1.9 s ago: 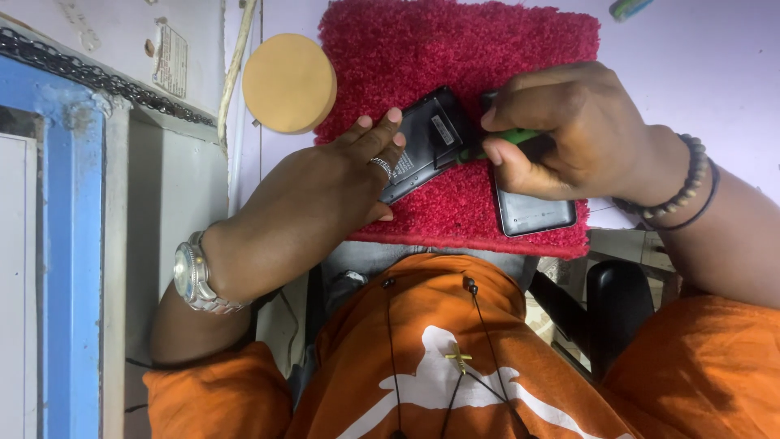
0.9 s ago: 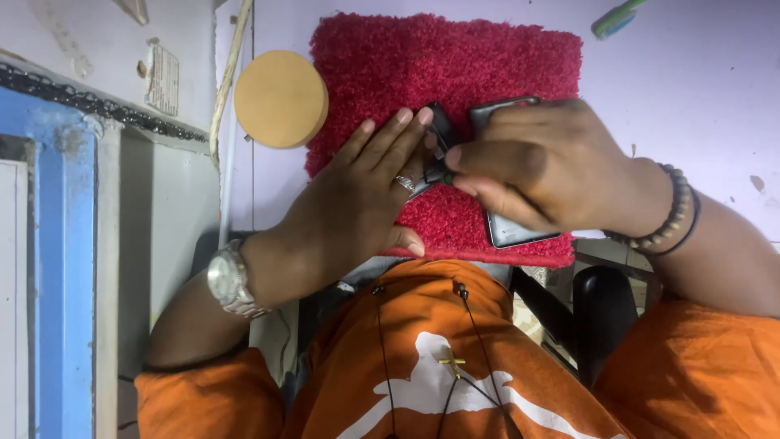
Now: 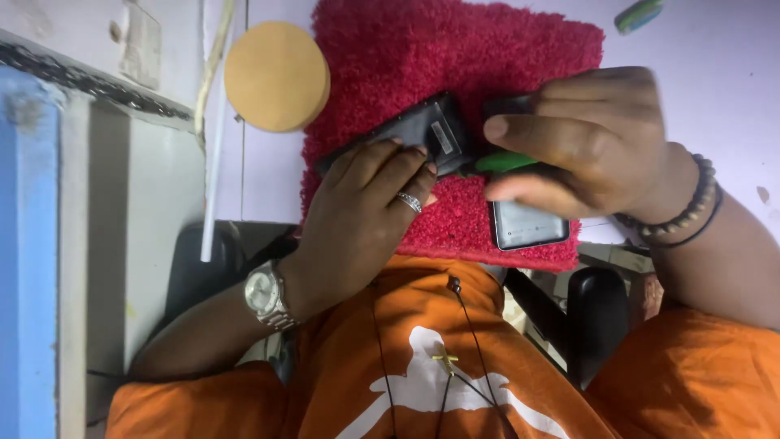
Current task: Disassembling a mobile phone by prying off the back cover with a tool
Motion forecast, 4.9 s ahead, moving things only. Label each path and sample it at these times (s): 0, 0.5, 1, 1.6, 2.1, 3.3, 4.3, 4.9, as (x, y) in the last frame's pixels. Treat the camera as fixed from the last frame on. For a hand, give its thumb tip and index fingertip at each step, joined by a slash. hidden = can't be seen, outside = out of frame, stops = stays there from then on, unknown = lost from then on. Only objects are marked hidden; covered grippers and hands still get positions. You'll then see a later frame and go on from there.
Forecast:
green-handled screwdriver: (505, 161) (500, 165) (508, 161) (508, 162) (519, 164) (519, 161) (524, 175) (525, 171)
black phone without back cover: (400, 149) (401, 152) (402, 152) (400, 150) (402, 155) (403, 157) (410, 184) (408, 181)
left hand: (429, 193)/(430, 168) (438, 196)/(439, 155) (436, 199)/(442, 150) (450, 202)/(439, 152) (449, 197)/(453, 136) (452, 199)/(453, 137) (432, 238)/(451, 164) (425, 238)/(450, 166)
right hand: (492, 182)/(497, 134) (496, 183)/(485, 145) (491, 189)/(480, 124) (515, 182)/(515, 153) (523, 176)/(525, 157) (518, 176)/(517, 152) (520, 194)/(523, 157) (525, 181)/(522, 147)

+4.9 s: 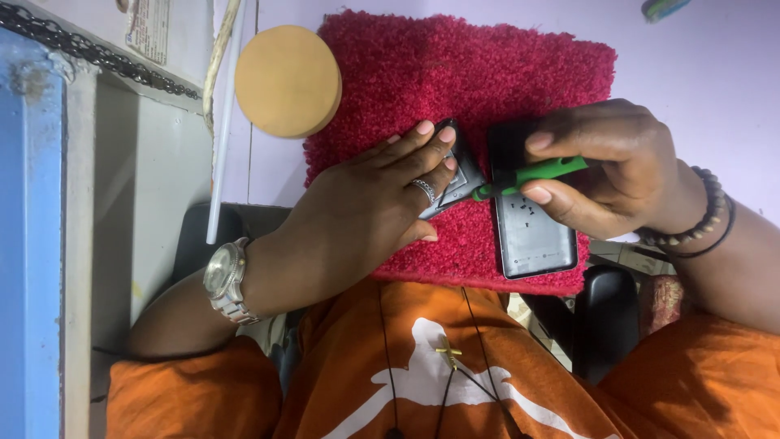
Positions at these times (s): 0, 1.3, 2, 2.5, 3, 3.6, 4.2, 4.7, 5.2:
green-handled screwdriver: (529, 174) (622, 159) (577, 164) (547, 176) (544, 165) (526, 184) (526, 199) (497, 195) (512, 194)
left hand: (428, 235)/(454, 165) (510, 298)/(542, 223) (436, 250)/(449, 165) (413, 239)/(435, 165) (412, 235)/(434, 165) (409, 233)/(434, 164) (404, 223)/(433, 166) (407, 245)/(430, 167) (409, 243)/(432, 169)
right hand: (529, 184)/(526, 150) (632, 139)/(629, 112) (586, 157)/(594, 129) (545, 186)/(553, 146) (528, 169)/(558, 148) (539, 185)/(552, 189) (530, 216)/(552, 207) (530, 226)/(530, 200) (523, 204)/(538, 205)

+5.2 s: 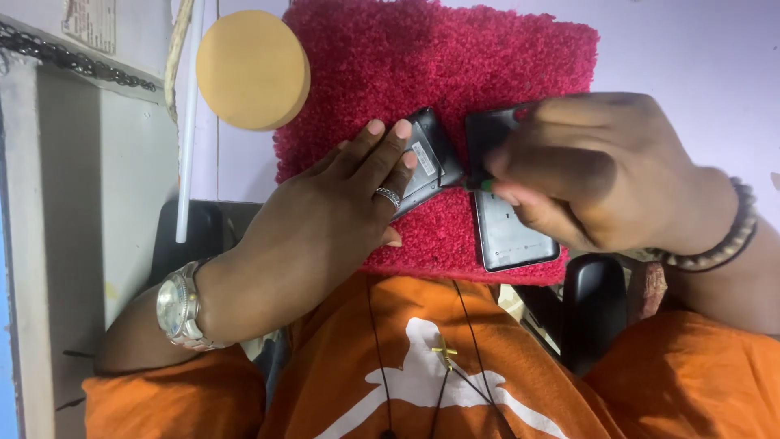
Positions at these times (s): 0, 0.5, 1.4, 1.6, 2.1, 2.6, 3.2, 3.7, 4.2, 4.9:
green-handled screwdriver: (486, 184) (474, 186) (505, 175) (488, 185) (511, 171) (506, 178) (508, 175) (525, 176) (536, 145) (540, 136)
right hand: (497, 195)/(514, 196) (451, 196)/(461, 197) (487, 221)/(492, 160) (489, 218)/(496, 174) (486, 198)/(504, 161) (492, 207)/(501, 171) (486, 192)/(488, 167) (503, 184)/(508, 165) (445, 205)/(437, 182) (448, 181)/(480, 198)

